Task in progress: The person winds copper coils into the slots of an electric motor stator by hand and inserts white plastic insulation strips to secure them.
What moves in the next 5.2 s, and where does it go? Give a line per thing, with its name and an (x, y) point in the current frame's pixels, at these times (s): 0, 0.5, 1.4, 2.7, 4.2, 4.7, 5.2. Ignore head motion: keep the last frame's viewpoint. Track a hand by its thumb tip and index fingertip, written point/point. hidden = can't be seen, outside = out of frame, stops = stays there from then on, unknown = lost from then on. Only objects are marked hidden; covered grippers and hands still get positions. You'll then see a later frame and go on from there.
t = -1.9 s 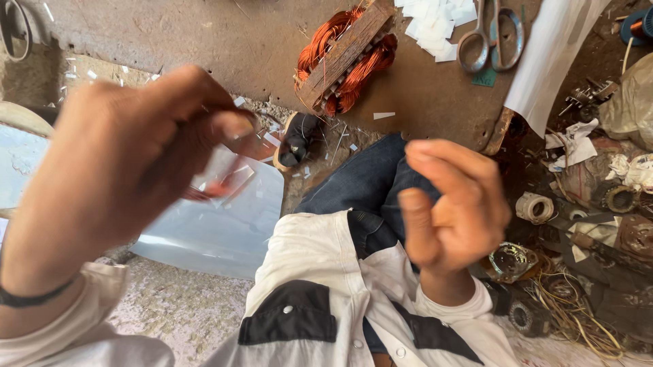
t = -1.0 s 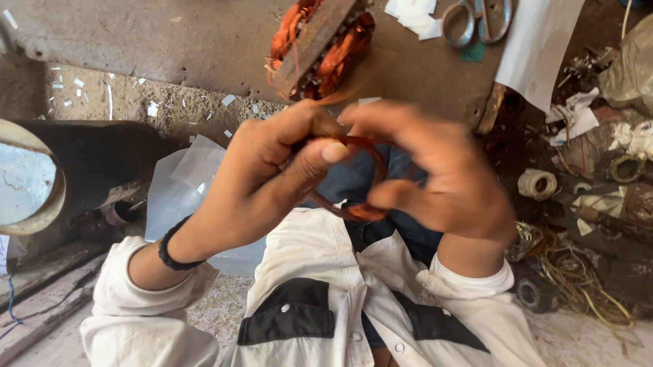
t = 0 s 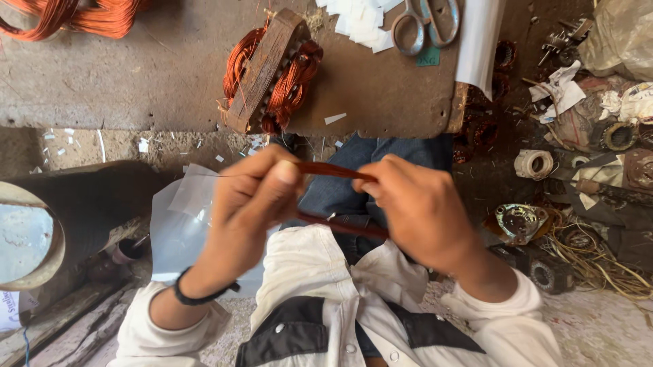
motor stator with copper windings: (267, 71) (267, 71) (267, 71) (294, 79) stops
copper wire coil loop: (337, 196) (338, 179) (389, 197) (441, 115) (344, 65) (340, 74) (333, 81)
left hand: (286, 166)/(295, 190) (251, 150)/(261, 181) (342, 188)/(346, 214) (293, 156)/(208, 66) (240, 86)/(239, 78) (247, 99)/(252, 77) (268, 96)/(259, 72)
right hand: (366, 183)/(365, 181) (439, 177)/(424, 190) (388, 186)/(418, 149) (407, 138)/(467, 104) (339, 88)/(340, 78) (331, 88)/(330, 81) (330, 84)/(331, 78)

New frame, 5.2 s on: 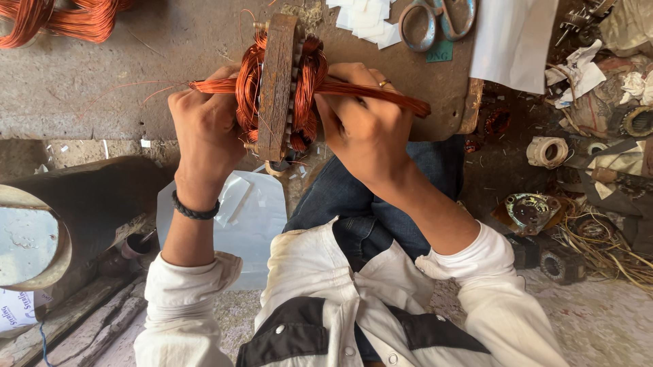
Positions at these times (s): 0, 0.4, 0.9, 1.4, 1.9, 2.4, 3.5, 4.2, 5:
motor stator with copper windings: (279, 88) (279, 88) (283, 89) (282, 86) (280, 88) (255, 93) (253, 98) (268, 95) (261, 86)
copper wire coil loop: (326, 89) (331, 81) (333, 77) (334, 75) (329, 104) (314, 104) (315, 114) (317, 108) (319, 77)
white plastic insulation strip: hidden hidden hidden hidden hidden hidden (414, 132) (400, 215) (300, 91)
left hand: (262, 106)/(251, 83) (245, 101)/(246, 94) (257, 94)/(240, 101) (261, 97)/(249, 96) (242, 118)/(237, 116) (260, 155)/(255, 126) (275, 163)/(261, 119) (285, 169)/(259, 114) (277, 156)/(260, 102)
right hand: (322, 94)/(323, 88) (325, 94)/(325, 89) (325, 92)/(324, 87) (322, 88)/(321, 81) (330, 111)/(324, 101) (255, 169)/(273, 144) (423, 136)/(416, 130) (412, 192)/(400, 195) (305, 95)/(301, 82)

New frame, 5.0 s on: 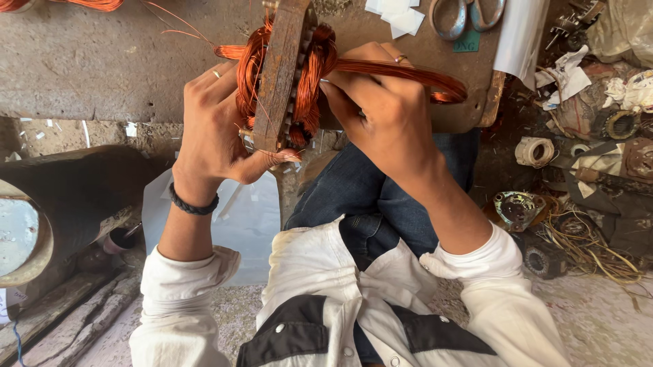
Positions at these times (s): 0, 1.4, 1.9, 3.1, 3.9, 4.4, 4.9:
copper wire coil loop: (345, 67) (346, 62) (345, 57) (326, 90) (321, 110) (317, 119) (318, 127)
left hand: (296, 148)/(279, 91) (298, 149)/(283, 94) (299, 160)/(261, 62) (289, 146)/(193, 58) (211, 61)/(225, 48) (231, 94)/(236, 92) (258, 115)/(283, 73)
right hand: (328, 85)/(327, 72) (328, 86)/(329, 75) (329, 66)/(337, 55) (352, 110)/(346, 92) (335, 88)/(340, 89) (323, 105)/(324, 105) (316, 107)/(316, 103)

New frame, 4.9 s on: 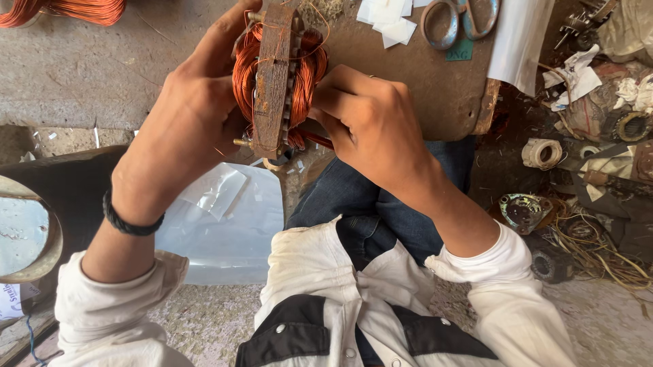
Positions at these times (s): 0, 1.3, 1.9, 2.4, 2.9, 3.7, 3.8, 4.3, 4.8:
motor stator with copper windings: (276, 77) (281, 80) (274, 84) (281, 85) (284, 78) (271, 94) stops
copper wire coil loop: (316, 127) (322, 136) (342, 140) (350, 146) (350, 145) (315, 152) stops
left hand: (258, 115)/(282, 74) (273, 108)/(287, 74) (270, 137)/(274, 96) (261, 171)/(275, 104) (289, 86)/(275, 91) (283, 137)/(277, 103) (288, 138)/(278, 102) (286, 143)/(277, 98) (284, 144)/(273, 98)
right hand: (315, 108)/(314, 104) (319, 104)/(315, 93) (412, 66)/(407, 38) (437, 144)/(433, 130) (442, 139)/(446, 127) (317, 112)/(315, 103) (318, 112)/(321, 105) (314, 115)/(311, 111) (319, 116)/(315, 108)

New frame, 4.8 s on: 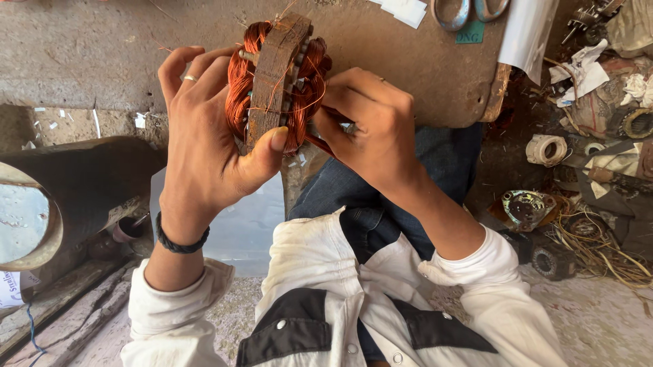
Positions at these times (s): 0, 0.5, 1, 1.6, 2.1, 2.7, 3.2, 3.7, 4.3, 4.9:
motor stator with copper windings: (276, 82) (276, 83) (279, 80) (278, 86) (276, 76) (294, 63) (305, 70) (239, 94) (254, 60) (255, 60)
copper wire coil loop: (318, 143) (322, 146) (318, 142) (330, 152) (332, 153) (327, 141) (329, 156) (304, 164) (328, 131) (340, 130)
left hand: (288, 133)/(276, 84) (288, 136)/(274, 82) (284, 133)/(275, 80) (279, 138)/(263, 70) (264, 134)/(253, 64) (307, 91)/(267, 43) (310, 74)/outside (241, 91)/(201, 16) (231, 44)/(201, 4) (231, 31)/outside
right hand: (322, 105)/(319, 97) (322, 103)/(317, 94) (319, 105)/(316, 98) (317, 95)/(338, 76) (307, 76)/(343, 31) (329, 114)/(324, 94) (331, 135)/(320, 99) (356, 177)/(323, 149) (398, 149)/(367, 158) (436, 165)/(426, 183)

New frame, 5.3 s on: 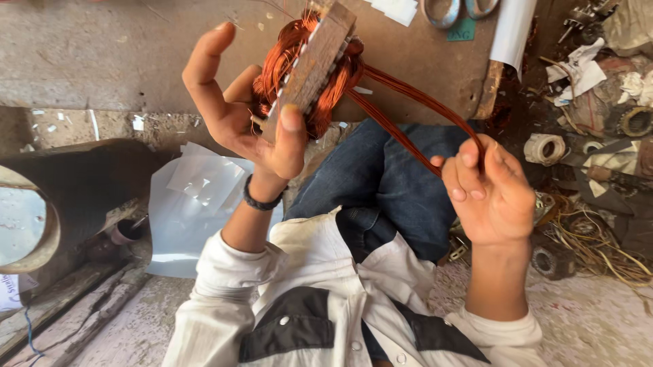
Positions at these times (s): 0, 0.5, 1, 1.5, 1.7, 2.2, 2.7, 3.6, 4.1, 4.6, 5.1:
motor stator with copper windings: (309, 73) (312, 86) (312, 86) (312, 86) (312, 86) (312, 86) (312, 86) (312, 86) (333, 87) (339, 92) (341, 94)
copper wire coil loop: (393, 107) (395, 106) (395, 116) (403, 112) (394, 139) (394, 133) (411, 139) (377, 107) (393, 93) (392, 96) (384, 98)
left hand: (288, 104)/(213, 31) (296, 48)/(290, 3) (333, 66)/(352, 8) (211, 139)/(196, 122) (320, 169)/(305, 183) (396, 213)/(397, 181) (363, 156)/(382, 147) (325, 194)/(255, 164) (334, 168)/(245, 99) (247, 73)/(267, 82) (330, 111)/(332, 115)
right hand: (502, 147)/(473, 164) (508, 142)/(483, 162) (503, 154)/(476, 166) (517, 173)/(478, 172) (434, 218)/(439, 198) (428, 221)/(440, 206) (369, 153)/(379, 105) (365, 119)/(372, 44) (396, 106)/(388, 33) (400, 104)/(388, 36) (418, 81)/(391, 38)

